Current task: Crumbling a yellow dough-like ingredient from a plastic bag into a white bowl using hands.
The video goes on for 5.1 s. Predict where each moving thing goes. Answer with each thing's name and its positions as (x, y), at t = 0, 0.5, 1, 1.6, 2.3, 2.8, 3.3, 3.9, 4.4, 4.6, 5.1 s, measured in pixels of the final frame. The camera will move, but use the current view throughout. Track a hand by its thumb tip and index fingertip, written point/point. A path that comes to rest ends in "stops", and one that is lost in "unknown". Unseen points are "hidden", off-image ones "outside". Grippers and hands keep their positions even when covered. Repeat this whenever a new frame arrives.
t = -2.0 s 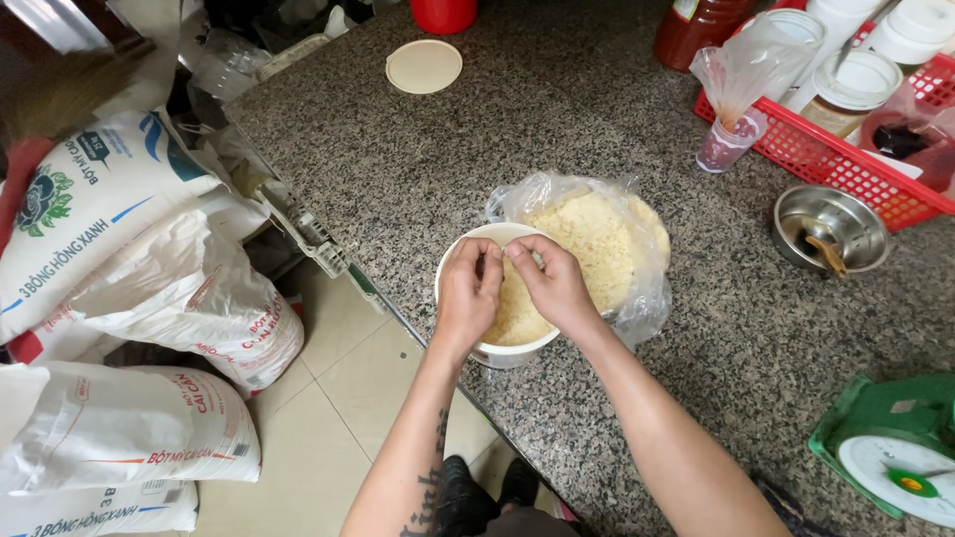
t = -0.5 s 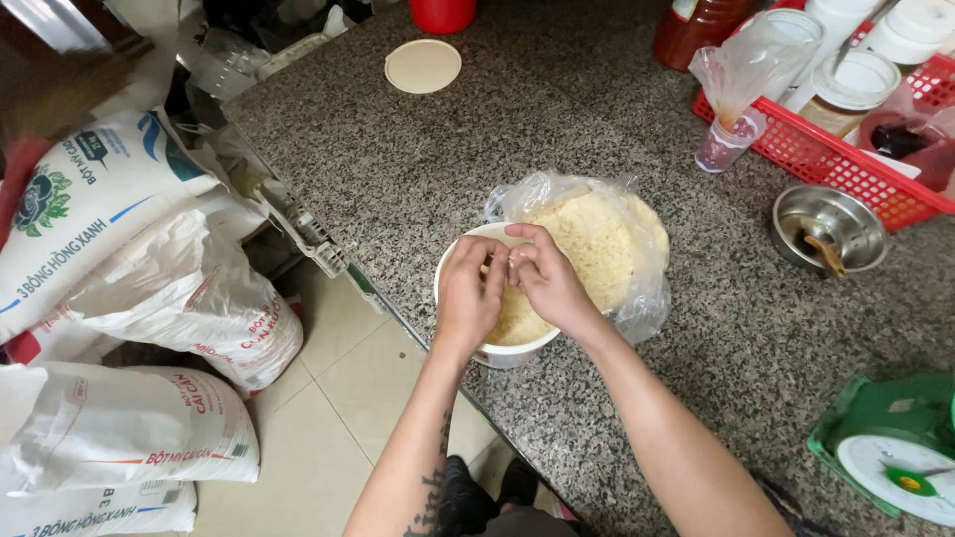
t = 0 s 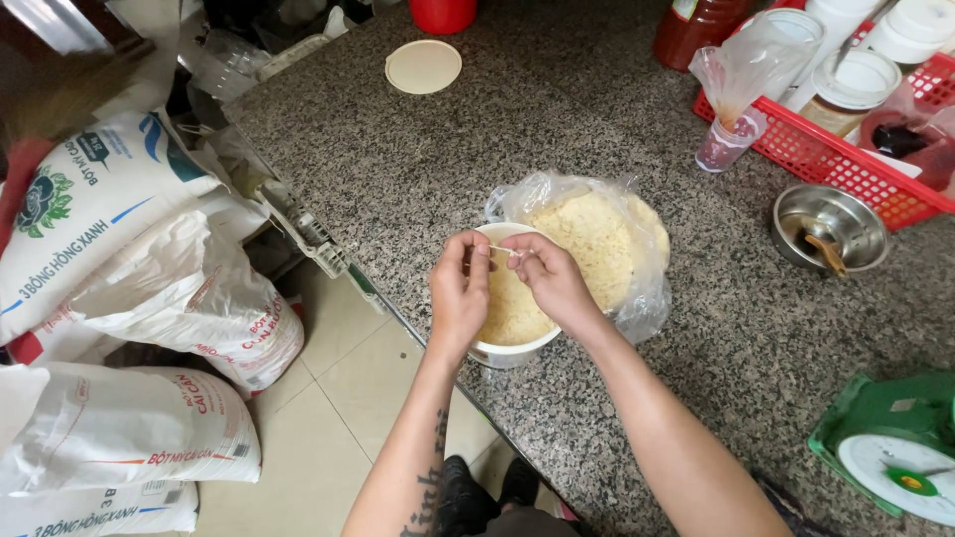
clump of pale yellow dough-like shreds: (506, 251) (504, 256) (506, 252) (506, 257) (506, 252) (537, 258) (511, 259) (501, 251) (524, 250) (511, 250) (525, 273)
left hand: (482, 245)/(490, 245) (472, 242)/(482, 240) (490, 254)/(496, 246) (504, 266)/(507, 269) (503, 262)/(505, 264) (486, 247)/(491, 254) (504, 257)/(509, 257) (493, 250)/(502, 250) (476, 244)/(485, 244) (505, 256)/(502, 244) (517, 270)/(516, 260)
right hand: (530, 256)/(504, 240) (522, 259)/(506, 243) (513, 256)/(503, 251) (511, 257)/(506, 253) (513, 252)/(509, 253) (515, 254)/(513, 246) (524, 259)/(516, 227) (515, 258)/(502, 246) (533, 240)/(523, 241) (514, 249)/(508, 249) (532, 226)/(515, 218)

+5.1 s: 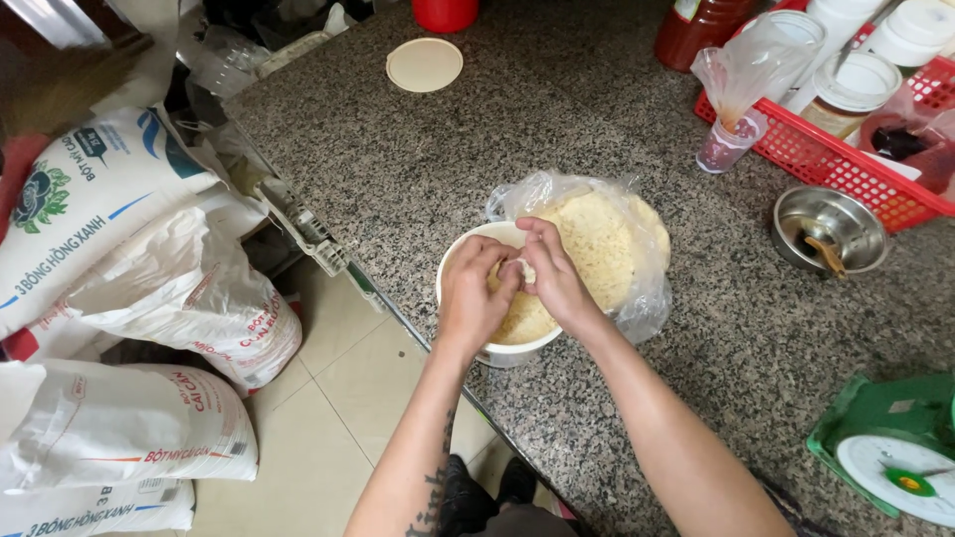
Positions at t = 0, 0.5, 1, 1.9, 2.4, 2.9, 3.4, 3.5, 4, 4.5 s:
clump of pale yellow dough-like shreds: (525, 272) (520, 261) (507, 250) (507, 248) (513, 253) (537, 256) (526, 246) (524, 246) (512, 252) (537, 255)
left hand: (517, 268)/(517, 258) (502, 253)/(505, 246) (486, 246)/(492, 247) (503, 253)/(503, 255) (508, 254)/(506, 253) (488, 244)/(498, 247) (480, 241)/(489, 244) (480, 243)/(487, 247) (507, 260)/(506, 263) (495, 254)/(490, 246)
right hand: (533, 224)/(516, 216) (531, 247)/(517, 219) (532, 254)/(515, 226) (520, 245)/(511, 253) (526, 240)/(515, 248) (510, 257)/(519, 242) (532, 241)/(519, 245) (535, 236)/(523, 240) (519, 246)/(513, 250) (507, 257)/(521, 240)

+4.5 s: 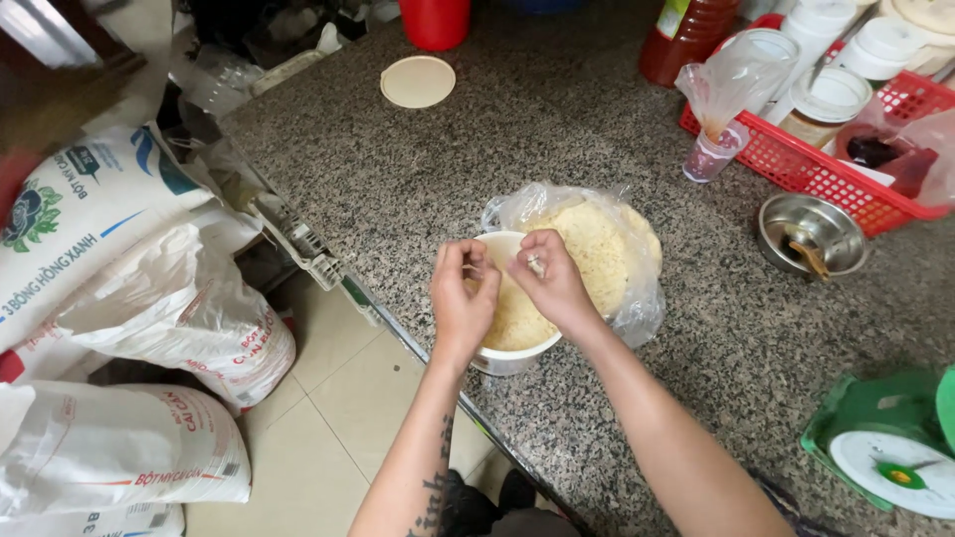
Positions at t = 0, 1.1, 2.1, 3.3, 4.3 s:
clump of pale yellow dough-like shreds: (534, 264) (499, 286) (502, 277) (493, 255) (494, 260)
left hand: (493, 264)/(488, 257) (478, 284)/(484, 289) (500, 283)/(501, 283) (489, 263)/(490, 265) (491, 266)/(490, 270)
right hand: (505, 267)/(518, 250) (518, 294)/(510, 273) (511, 283)/(506, 279) (497, 258)/(492, 252) (500, 259)/(495, 258)

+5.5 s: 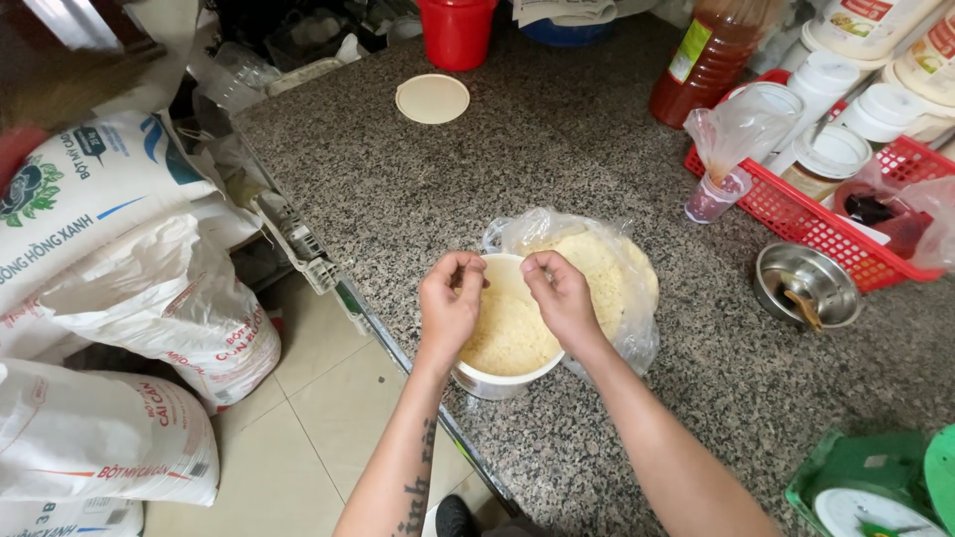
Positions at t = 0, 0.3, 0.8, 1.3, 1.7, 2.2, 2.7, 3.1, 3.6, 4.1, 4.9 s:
clump of pale yellow dough-like shreds: (522, 270) (521, 276) (505, 270) (503, 265) (501, 269) (504, 269) (509, 273) stops
left hand: (477, 263)/(485, 266) (493, 277)/(492, 266) (497, 275)/(505, 273) (491, 271)/(498, 269) (492, 272)/(501, 269) (497, 271)/(499, 276) (504, 278)/(503, 281) (482, 266)/(491, 277) (483, 264)/(490, 273) (506, 276)/(503, 280) (486, 270)/(493, 277)
right hand: (530, 264)/(523, 262) (527, 279)/(525, 247) (527, 281)/(512, 258) (517, 270)/(509, 272) (511, 275)/(505, 270) (514, 274)/(508, 274) (516, 271)/(510, 270) (527, 263)/(516, 266) (527, 264)/(515, 268) stops

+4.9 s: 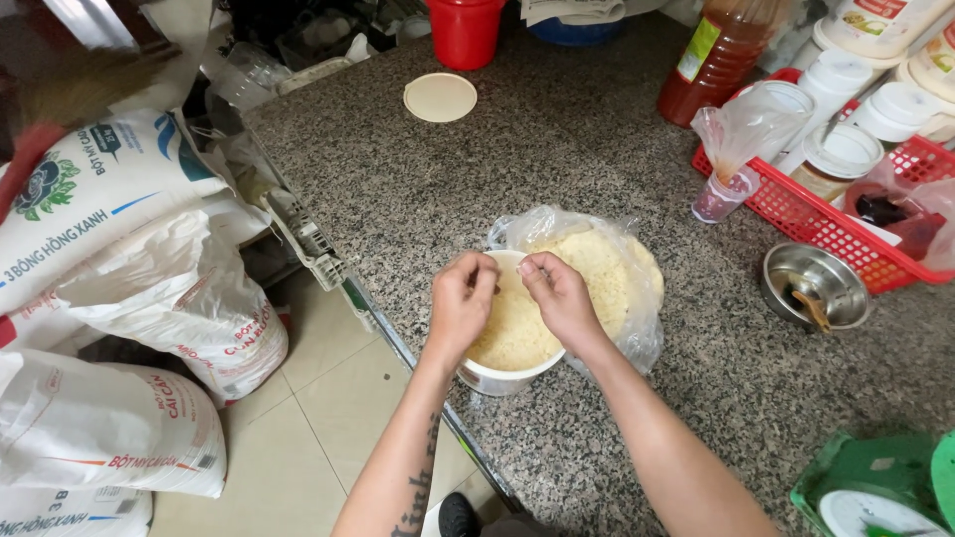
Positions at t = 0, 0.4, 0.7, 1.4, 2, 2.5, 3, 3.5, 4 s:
left hand: (492, 268)/(499, 275) (494, 267)/(499, 273) (499, 273)/(496, 271) (511, 278)/(514, 283) (496, 261)/(502, 263) (479, 254)/(486, 257) (508, 280)/(508, 281) (508, 281)/(506, 285) (495, 269)/(499, 274)

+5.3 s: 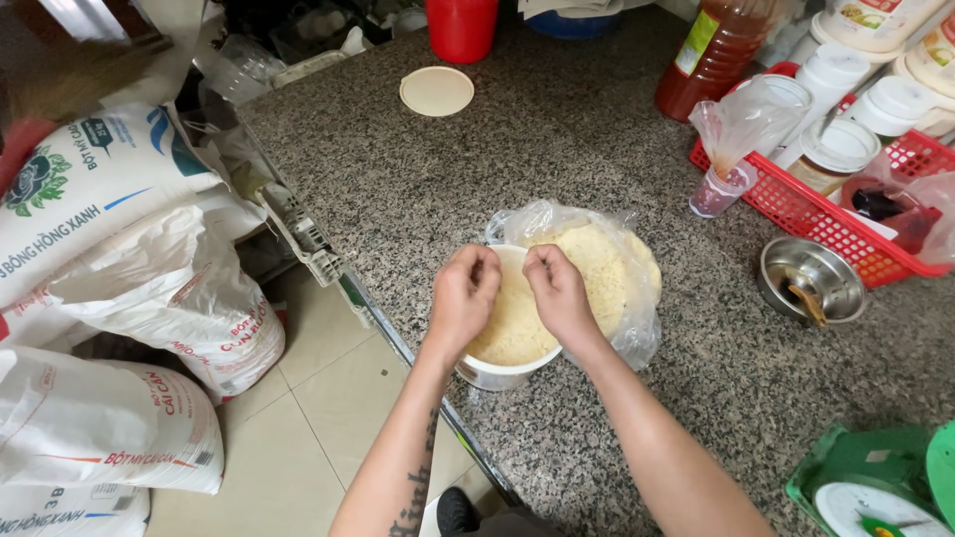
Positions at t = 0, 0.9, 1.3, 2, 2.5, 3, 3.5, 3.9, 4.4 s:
right hand: (528, 261)/(520, 267) (519, 266)/(512, 269) (527, 275)/(524, 239) (518, 267)/(510, 273) (516, 266)/(510, 271) (529, 258)/(520, 260) (528, 259)/(518, 259) (523, 262)/(515, 265) (530, 257)/(513, 266)

